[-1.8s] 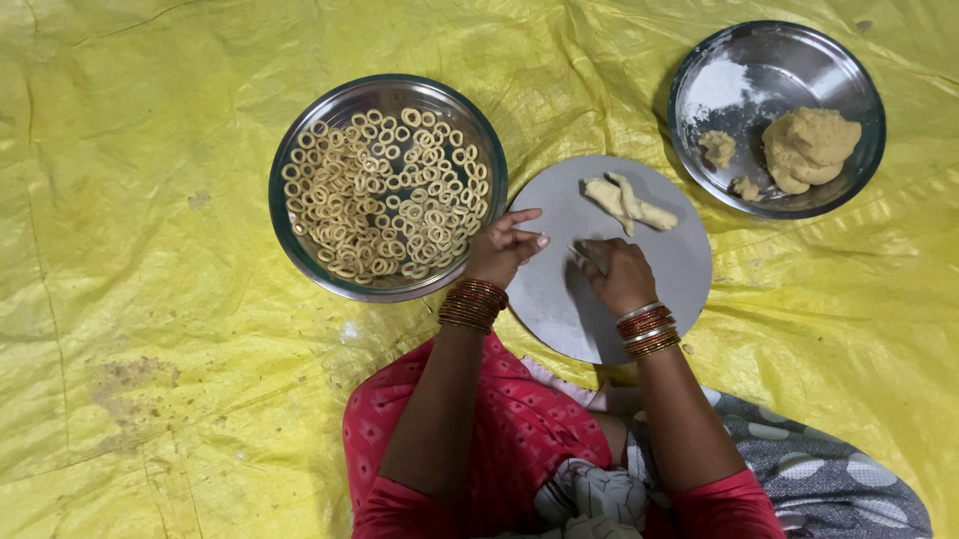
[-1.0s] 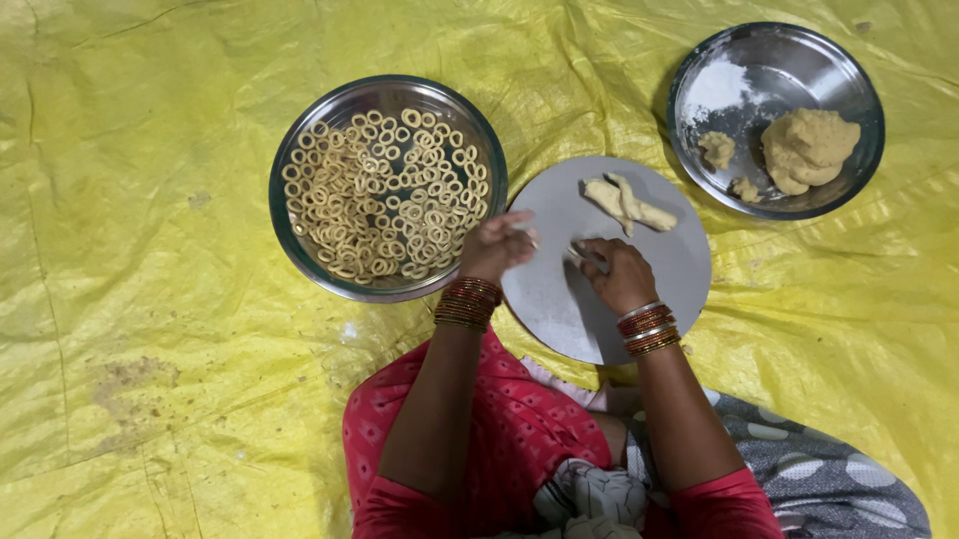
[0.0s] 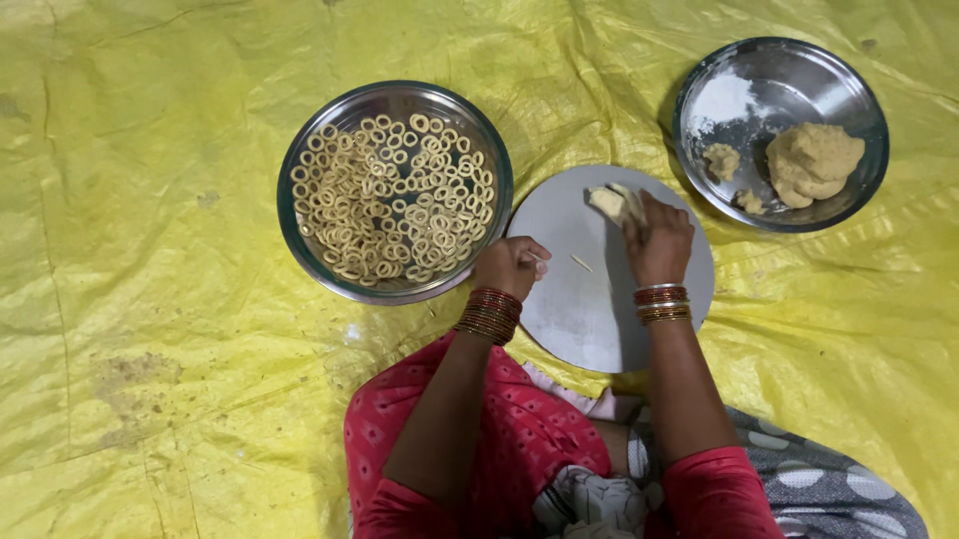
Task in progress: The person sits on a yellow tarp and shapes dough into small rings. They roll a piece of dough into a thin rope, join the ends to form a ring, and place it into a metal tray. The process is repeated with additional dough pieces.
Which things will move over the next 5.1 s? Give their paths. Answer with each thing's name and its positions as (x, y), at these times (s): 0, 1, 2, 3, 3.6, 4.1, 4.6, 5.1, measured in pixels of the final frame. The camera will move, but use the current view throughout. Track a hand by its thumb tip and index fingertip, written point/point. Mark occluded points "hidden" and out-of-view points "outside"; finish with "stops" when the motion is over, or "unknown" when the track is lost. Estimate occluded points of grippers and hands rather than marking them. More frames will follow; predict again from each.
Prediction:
short narrow dough strip: (631, 204) (610, 249) stops
left hand: (538, 264)/(545, 260) (613, 293)/(617, 267) (533, 272)/(600, 257) (518, 285)/(580, 278) (532, 276)/(605, 257) (552, 267)/(597, 246) (581, 290)/(619, 281) (538, 259)/(594, 234)
right hand: (636, 221)/(642, 196) (639, 250)/(647, 226) (512, 288)/(559, 243) (544, 269)/(543, 243) (579, 262)/(625, 223) (499, 367)/(555, 302) (589, 249)/(637, 221) (550, 407)/(551, 357)

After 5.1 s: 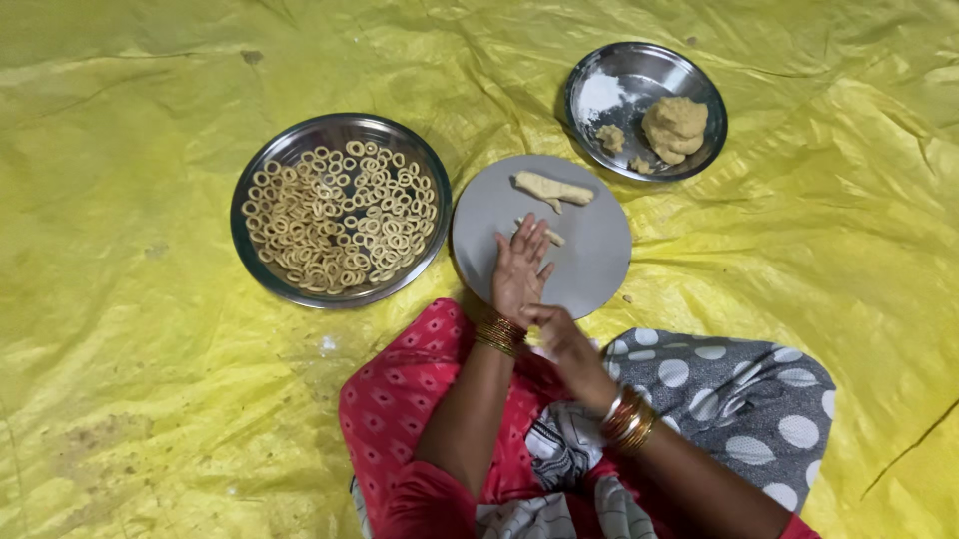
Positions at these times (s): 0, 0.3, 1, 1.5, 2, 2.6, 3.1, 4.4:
left hand: (497, 235)/(531, 215) (567, 252)/(567, 249) (574, 261)/(577, 260) (560, 255)/(578, 262) (578, 258)/(591, 261) (535, 243)/(549, 270) (572, 256)/(580, 254) (561, 245)/(586, 260)
right hand: (536, 332)/(523, 307) (635, 284)/(595, 260) (650, 274)/(606, 250) (652, 275)/(601, 257) (655, 266)/(601, 249) (624, 273)/(587, 249) (621, 271)/(585, 249) (606, 277)/(561, 264)

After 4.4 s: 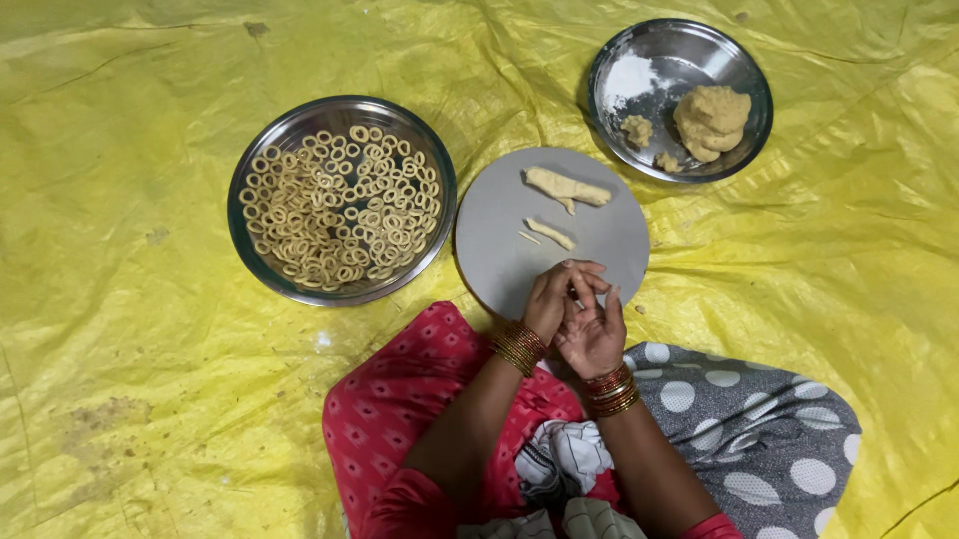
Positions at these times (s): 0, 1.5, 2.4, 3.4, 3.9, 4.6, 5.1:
left hand: (566, 255)/(595, 272) (609, 300)/(576, 313) (537, 249)/(578, 268) (557, 256)/(576, 267) (564, 259)/(586, 273) (571, 301)/(581, 275) (540, 329)/(492, 246)
right hand: (619, 289)/(570, 269) (569, 308)/(558, 292) (590, 277)/(580, 309) (574, 285)/(572, 288) (604, 276)/(593, 299) (596, 261)/(597, 243) (553, 225)/(561, 209)

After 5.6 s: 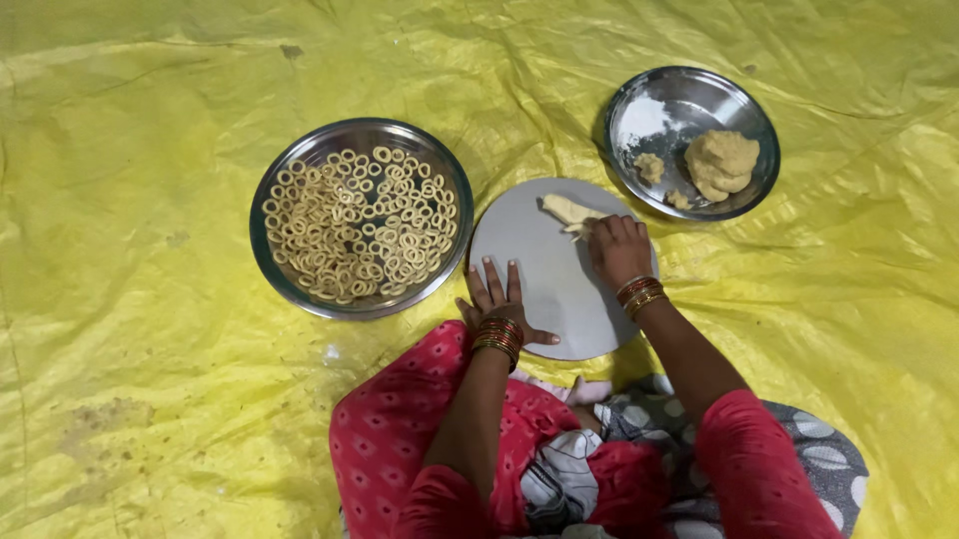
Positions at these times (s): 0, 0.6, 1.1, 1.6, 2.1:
left hand: (558, 346)/(510, 262) (544, 352)/(509, 260) stops
right hand: (591, 235)/(587, 216) (512, 285)/(510, 238) (484, 251)/(490, 199) (564, 341)/(573, 289) (532, 291)/(534, 250)

